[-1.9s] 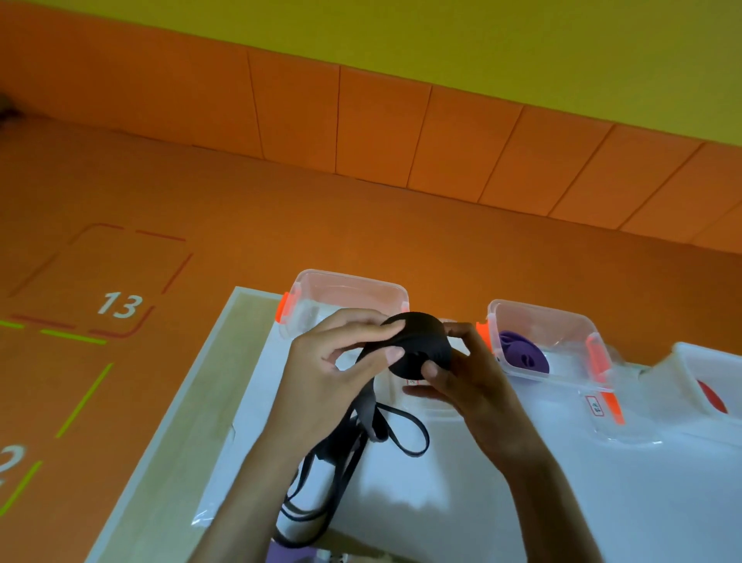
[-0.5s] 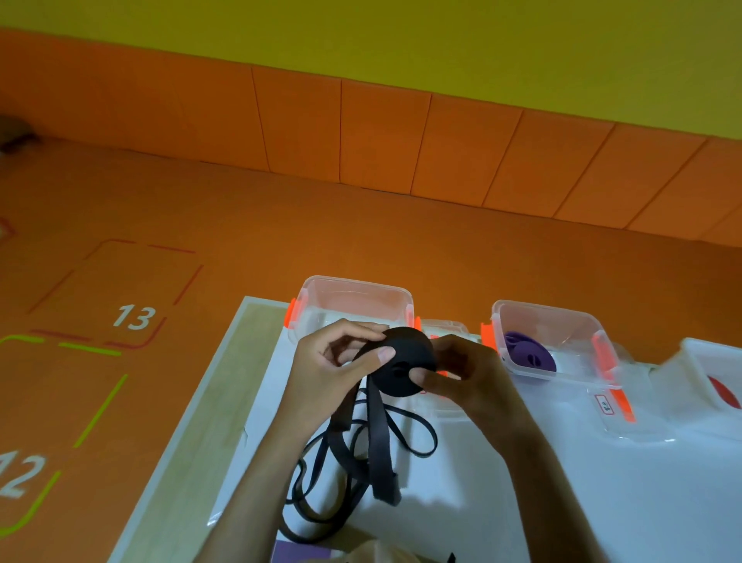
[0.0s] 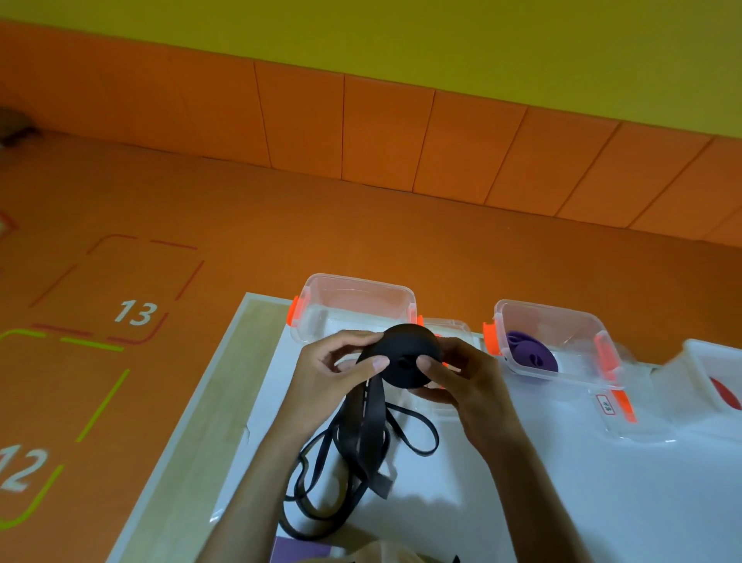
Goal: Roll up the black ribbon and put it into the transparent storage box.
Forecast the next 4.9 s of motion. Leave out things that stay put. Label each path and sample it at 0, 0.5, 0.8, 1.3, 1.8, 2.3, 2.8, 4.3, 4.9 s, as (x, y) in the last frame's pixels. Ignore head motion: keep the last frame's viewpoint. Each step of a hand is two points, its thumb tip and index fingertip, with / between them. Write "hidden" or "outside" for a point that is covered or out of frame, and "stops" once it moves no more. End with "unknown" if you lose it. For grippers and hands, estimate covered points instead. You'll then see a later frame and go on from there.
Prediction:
wide black ribbon: (403, 356) (413, 359) (416, 378) (408, 374) (410, 367) (420, 361) (394, 387) (426, 375) (449, 368)
left hand: (385, 357)/(383, 334) (388, 359)/(387, 346) (403, 369)/(397, 349) (400, 365)/(393, 342) (399, 352)/(393, 335) (399, 370)/(399, 331) (376, 374)/(378, 356) (352, 424)/(353, 413) (326, 420)/(340, 423)
right hand: (419, 362)/(418, 347) (422, 368)/(425, 344) (419, 394)/(428, 358) (423, 388)/(430, 364) (425, 381)/(428, 353) (443, 366)/(444, 349) (409, 399)/(414, 368) (440, 370)/(437, 346) (465, 356)/(468, 344)

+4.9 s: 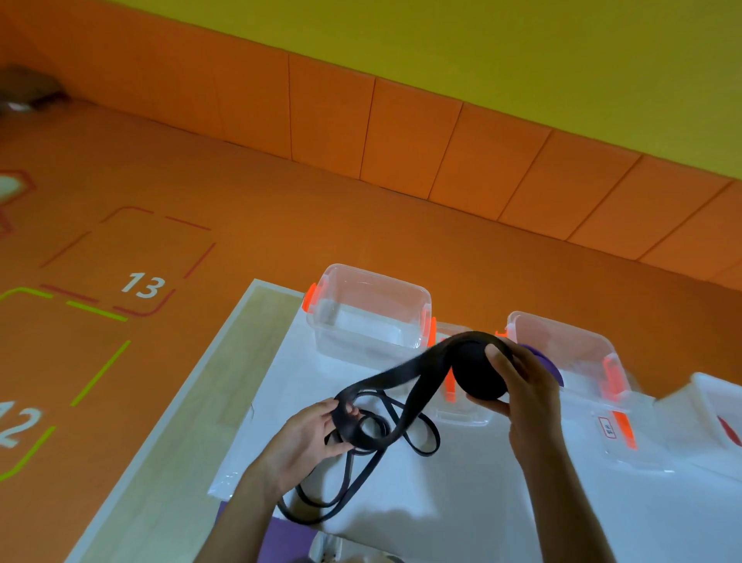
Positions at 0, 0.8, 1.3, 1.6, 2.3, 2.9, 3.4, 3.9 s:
wide black ribbon: (470, 364) (434, 387) (469, 392) (503, 389) (580, 438) (552, 436) (456, 369) (403, 334)
left hand: (341, 402)/(353, 408) (419, 408)/(416, 347) (455, 401)/(461, 351) (490, 396)/(475, 348) (567, 462)/(553, 423) (544, 451)/(533, 408) (437, 362)/(435, 337) (376, 316)/(374, 310)
right hand: (489, 354)/(491, 343) (428, 392)/(428, 365) (484, 390)/(481, 367) (543, 392)/(526, 372) (617, 466)/(613, 439) (575, 461)/(571, 442) (481, 373)/(483, 369) (406, 341)/(422, 319)

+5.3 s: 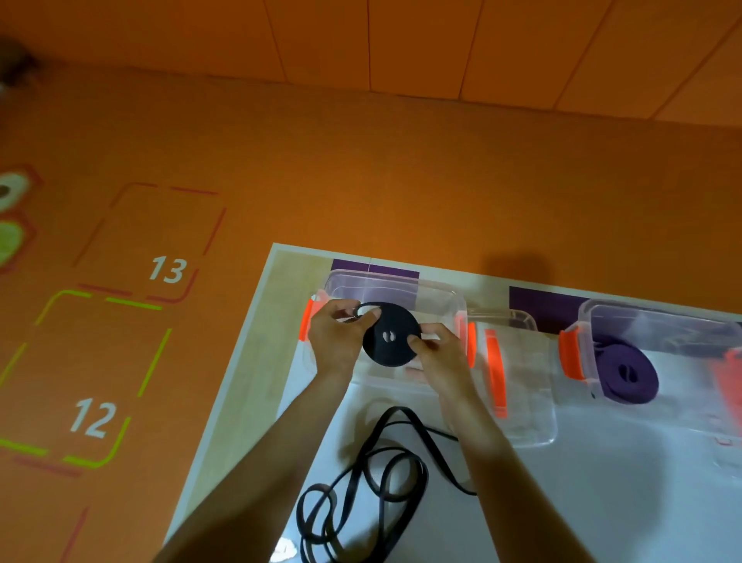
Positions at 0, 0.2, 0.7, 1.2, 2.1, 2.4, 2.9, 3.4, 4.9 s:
narrow black ribbon: (377, 485) (377, 485) (377, 485) (377, 485) (377, 485) (388, 472) (374, 494) (370, 525) (395, 523)
left hand: (376, 310)/(360, 309) (381, 307)/(369, 307) (383, 311)/(372, 315) (383, 315)/(364, 309) (336, 501)/(340, 494) (347, 519)/(356, 507) outside/(453, 538) outside (448, 499)/(443, 480)
right hand: (411, 336)/(413, 330) (414, 333)/(414, 335) (410, 337)/(410, 334) (401, 326)/(420, 312) (445, 488)/(464, 440) (466, 501)/(470, 483) outside/(517, 561) outside (476, 498)/(461, 473)

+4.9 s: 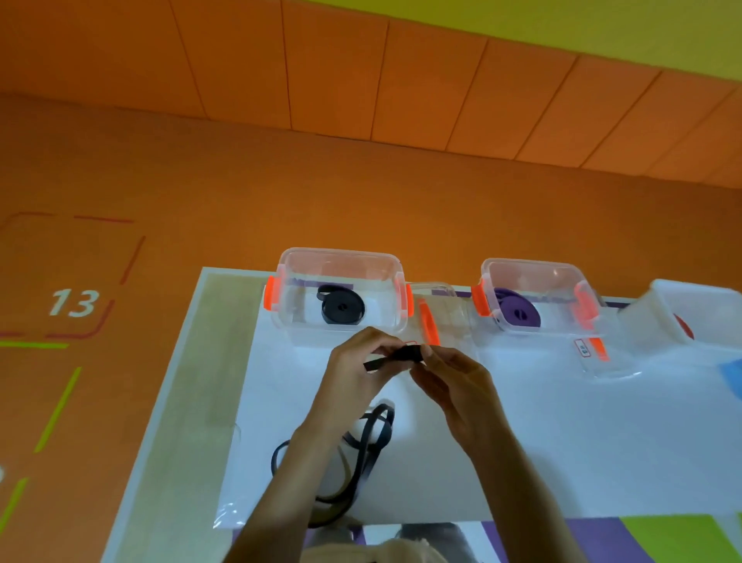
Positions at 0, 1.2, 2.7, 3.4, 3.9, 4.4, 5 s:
narrow black ribbon: (369, 432) (328, 431) (333, 394) (321, 388) (333, 377) (338, 385) (337, 385)
left hand: (411, 363)/(405, 348) (362, 346)/(357, 338) (361, 287)/(359, 275) (339, 295)/(330, 293) (352, 326)/(353, 321) (366, 327)/(362, 317) (359, 324)/(359, 309)
right hand: (430, 351)/(417, 350) (367, 360)/(362, 339) (387, 305)/(381, 292) (435, 270)/(392, 282) (411, 284)/(399, 285) (394, 308)/(397, 302) (380, 320)/(377, 309)

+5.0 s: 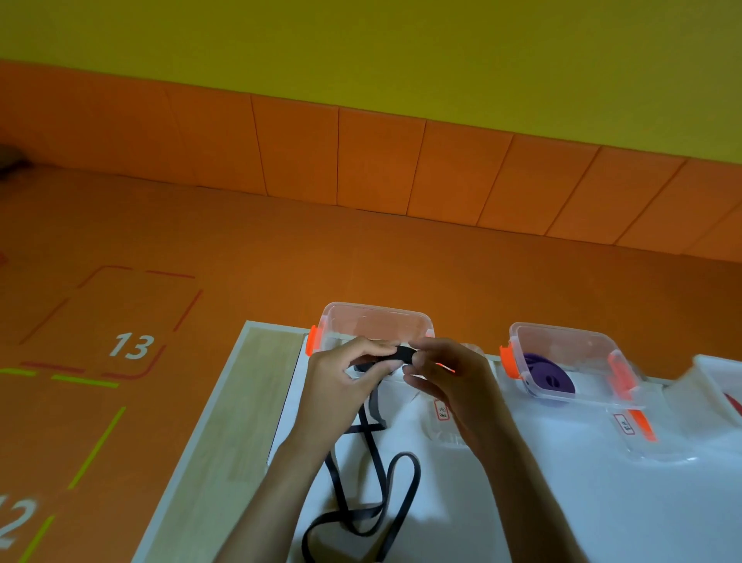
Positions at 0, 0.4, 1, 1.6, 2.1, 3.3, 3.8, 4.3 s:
narrow black ribbon: (369, 427) (374, 440) (374, 438) (365, 429) (370, 423) (372, 395) (367, 400) (379, 371)
left hand: (395, 360)/(396, 347) (397, 363)/(402, 350) (396, 367)/(407, 345) (395, 373)/(398, 363) (394, 356)/(396, 341) (391, 353)/(388, 331) (396, 354)/(402, 330) (405, 338)/(402, 310)
right hand: (413, 360)/(411, 350) (404, 372)/(397, 360) (414, 364)/(414, 354) (413, 373)/(408, 362) (414, 361)/(407, 352) (410, 359)/(408, 342) (404, 355)/(404, 338) (426, 323)/(416, 316)

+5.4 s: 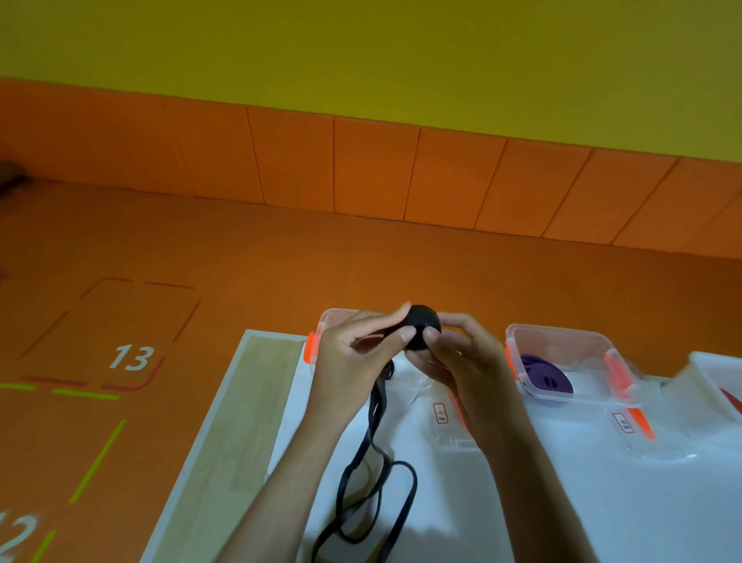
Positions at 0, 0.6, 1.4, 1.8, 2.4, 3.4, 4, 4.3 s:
narrow black ribbon: (417, 329) (411, 335) (403, 336) (392, 339) (404, 330) (416, 348) (407, 351) (401, 351)
left hand: (409, 329)/(408, 306) (396, 339)/(398, 319) (393, 336)/(383, 321) (384, 334)/(379, 302) (399, 319)/(401, 303) (393, 347)/(393, 341) (394, 344)/(394, 326) (397, 338)/(388, 328)
right hand: (427, 328)/(420, 323) (426, 340)/(423, 330) (415, 335)/(414, 324) (409, 351)/(405, 341) (405, 351)/(412, 336) (430, 362)/(427, 335) (423, 373)/(422, 352) (419, 345)/(415, 347)

